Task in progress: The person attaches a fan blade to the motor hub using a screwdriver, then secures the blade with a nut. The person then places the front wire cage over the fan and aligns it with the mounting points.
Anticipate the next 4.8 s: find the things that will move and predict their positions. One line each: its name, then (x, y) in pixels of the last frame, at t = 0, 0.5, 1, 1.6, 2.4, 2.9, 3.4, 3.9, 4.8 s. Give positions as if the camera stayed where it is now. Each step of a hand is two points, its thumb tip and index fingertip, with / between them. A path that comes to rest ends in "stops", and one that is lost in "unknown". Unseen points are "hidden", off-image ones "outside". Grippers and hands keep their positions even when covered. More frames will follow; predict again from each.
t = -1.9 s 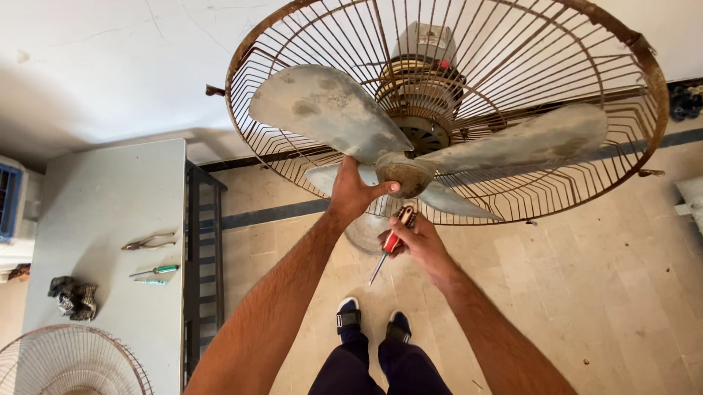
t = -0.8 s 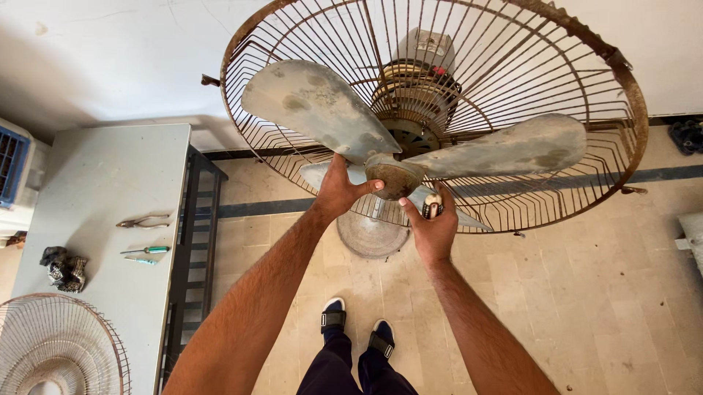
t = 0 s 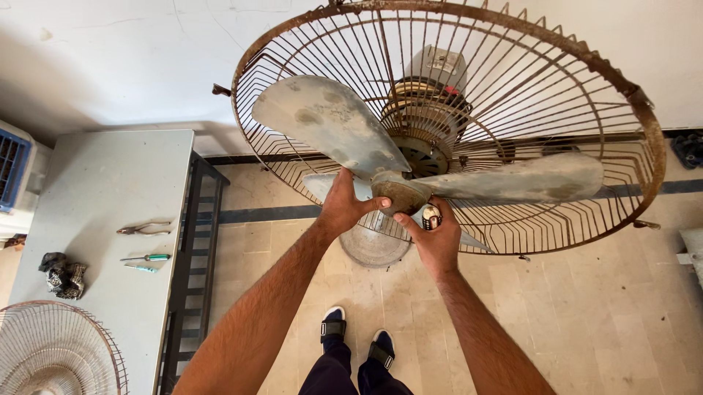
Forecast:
gray four-blade metal fan propeller: (400, 192) (394, 198) (390, 182) (385, 182) (383, 186) (384, 190) (386, 191) (383, 176) (377, 202)
screwdriver with stars-and-stripes handle: (431, 219) (442, 225) (367, 206) (352, 196) (354, 201) (355, 203) (356, 205) (391, 167) (405, 237)
left hand: (391, 204)/(358, 165) (373, 199)/(337, 174) (385, 211)/(373, 204) (371, 209)/(347, 191) (371, 211)/(350, 191) (368, 210)/(349, 190) (357, 208)/(349, 194) (387, 182)/(379, 163) (358, 219)/(330, 177)
right hand: (397, 216)/(421, 200) (415, 212)/(422, 222) (390, 175)/(387, 184) (409, 162)/(409, 166) (391, 165)/(402, 170) (396, 173)/(405, 177) (405, 179)/(410, 182) (421, 130)/(410, 154) (381, 227)/(407, 214)

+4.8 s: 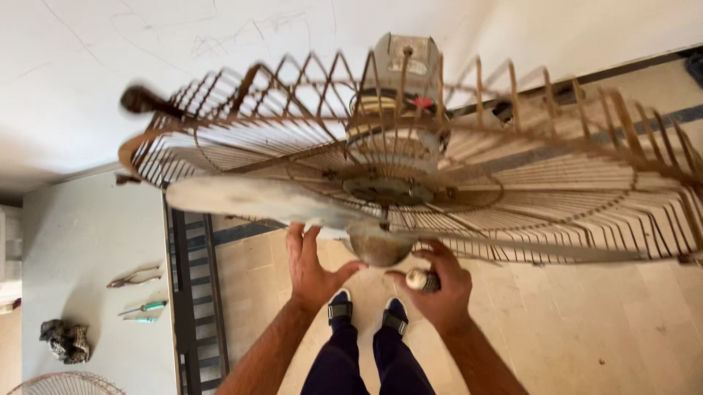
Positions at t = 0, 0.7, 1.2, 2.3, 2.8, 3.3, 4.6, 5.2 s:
gray four-blade metal fan propeller: (380, 239) (383, 242) (383, 245) (323, 298) (226, 351) (202, 363) (185, 388) (179, 386)
screwdriver with stars-and-stripes handle: (424, 282) (425, 271) (426, 274) (360, 336) hidden hidden outside outside
left hand: (363, 265)/(318, 224) (379, 272)/(348, 216) (379, 278)/(349, 222) (296, 297)/(274, 271) (189, 392)/(198, 337) outside/(190, 374) outside/(138, 360) outside/(135, 364)
right hand: (392, 275)/(419, 253) (392, 276)/(422, 240) (394, 277)/(419, 238) (329, 336)/(340, 301) outside/(237, 373) outside outside outside

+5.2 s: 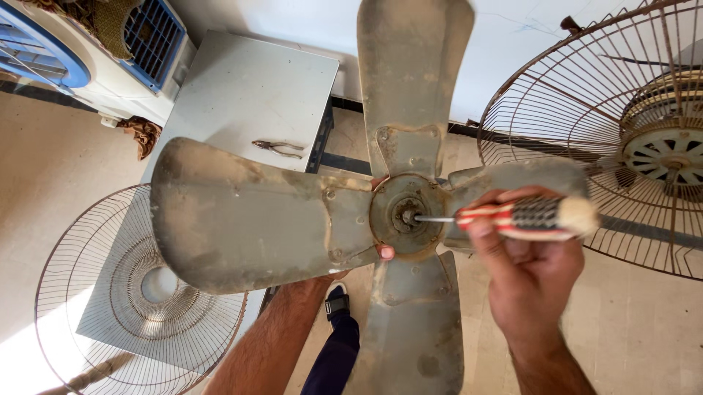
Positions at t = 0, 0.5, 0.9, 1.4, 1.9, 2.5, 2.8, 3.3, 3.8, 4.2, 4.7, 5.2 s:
gray four-blade metal fan propeller: (408, 216) (396, 201) (396, 197) (399, 200) (401, 198) (403, 209) stops
screwdriver with stars-and-stripes handle: (505, 218) (439, 216) (436, 216) (439, 216) (436, 219) (437, 228) (435, 228) (435, 230) (441, 228) stops
left hand: (381, 239)/(372, 181) (390, 241)/(372, 177) (399, 239)/(374, 175) (411, 238)/(377, 170) (400, 214)/(383, 169) (404, 243)/(405, 174) (404, 243)/(406, 176) (403, 244)/(407, 179) (411, 247)/(405, 177) (408, 247)/(406, 179) (415, 250)/(405, 180) (418, 250)/(404, 178)
right hand: (484, 221)/(506, 202) (416, 223)/(418, 216) (407, 213)/(408, 216) (407, 215)/(412, 212) (408, 213)/(408, 213) (415, 214)/(413, 210) (417, 215)/(413, 213) stops

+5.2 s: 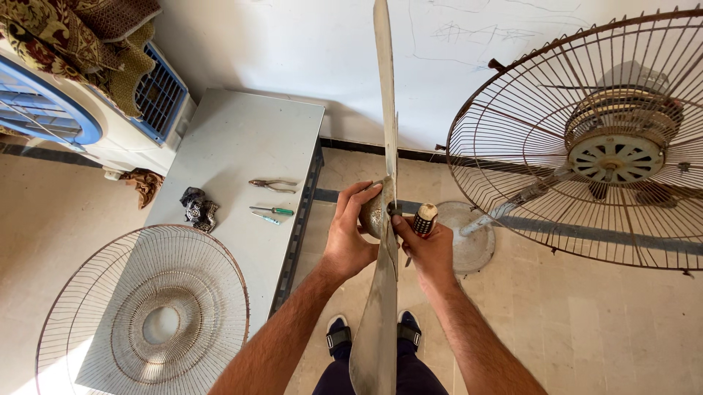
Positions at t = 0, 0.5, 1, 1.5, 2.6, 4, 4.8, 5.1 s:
gray four-blade metal fan propeller: (384, 213) (403, 201) (467, 217) (559, 225) (558, 205) (561, 198) stops
screwdriver with stars-and-stripes handle: (421, 227) (502, 237) (618, 296) (584, 275) (560, 232) (559, 225) (555, 225) (551, 230)
left hand: (399, 248)/(378, 185) (411, 228)/(387, 195) (470, 200)/(450, 201) (568, 204)/(542, 218) (564, 196)/(530, 176) (570, 183)/(526, 168) (574, 185)/(527, 170) (578, 184)/(529, 172)
right hand: (396, 219)/(394, 223) (472, 223)/(473, 223) (586, 274)/(597, 261) (612, 252)/(574, 243) (607, 223)/(585, 216) (602, 214)/(572, 207) (591, 209)/(569, 207) (591, 214)/(569, 211)

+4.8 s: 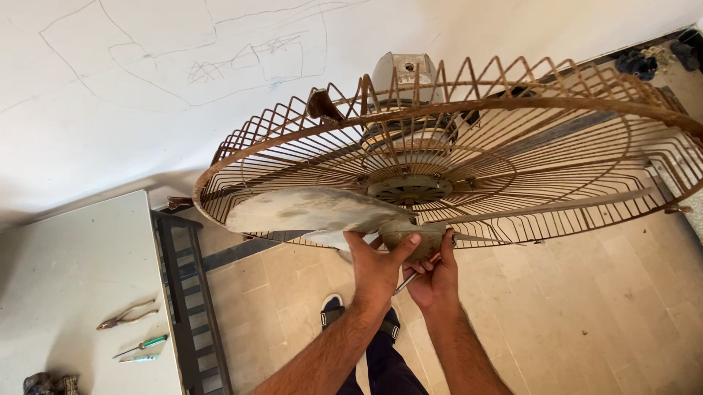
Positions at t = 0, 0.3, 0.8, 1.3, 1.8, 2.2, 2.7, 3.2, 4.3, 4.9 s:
gray four-blade metal fan propeller: (415, 238) (415, 241) (415, 242) (415, 233) (422, 217) (425, 217) stops
screwdriver with stars-and-stripes handle: (426, 264) (425, 270) (425, 271) (447, 278) (520, 201) (487, 168) (460, 183) (446, 169) (446, 176) (446, 184)
left hand: (415, 237)/(371, 223) (417, 237)/(373, 226) (418, 236)/(372, 226) (406, 231)/(372, 227) (431, 255)/(415, 214) (410, 228)/(421, 169) (425, 246)/(414, 189) (414, 219)/(410, 189) (409, 215)/(410, 189) (415, 221)/(412, 189)
right hand: (452, 230)/(431, 237) (454, 234)/(434, 239) (457, 235)/(434, 239) (480, 251)/(455, 258) (503, 197)/(526, 174) (471, 177)/(511, 134) (457, 192)/(473, 154) (453, 177)/(465, 151) (458, 180)/(467, 149) (489, 191)/(467, 149)

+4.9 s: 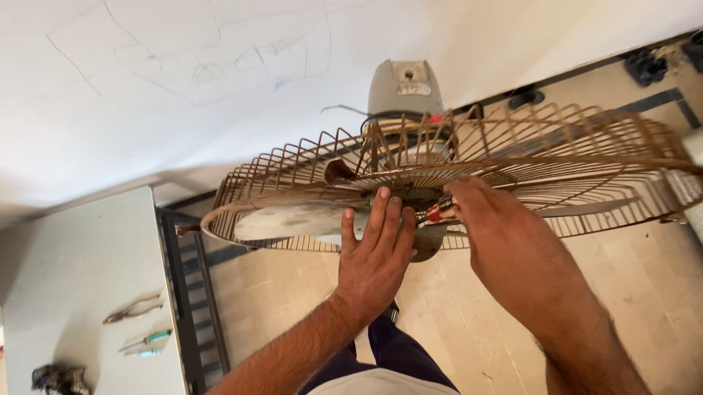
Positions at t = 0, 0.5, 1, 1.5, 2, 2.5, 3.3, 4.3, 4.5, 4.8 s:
screwdriver with stars-and-stripes handle: (437, 214) (434, 188) (440, 198) (445, 200) (447, 202) (448, 202) (446, 201) (446, 199) (445, 202) (446, 197)
left hand: (408, 241)/(406, 211) (440, 206)/(429, 177) (455, 201)/(436, 171) (464, 203)/(438, 164) (461, 207)/(437, 168) (459, 208)/(437, 173) (462, 208)/(434, 168) (461, 210)/(437, 179) stops
right hand: (478, 223)/(458, 182) (441, 190)/(439, 172) (443, 187)/(452, 175) (451, 192)/(459, 174) (461, 196)/(460, 171) (465, 203)/(464, 178) (463, 208)/(467, 183) (459, 205)/(476, 183) (457, 214)/(460, 187) (454, 206)/(467, 184)

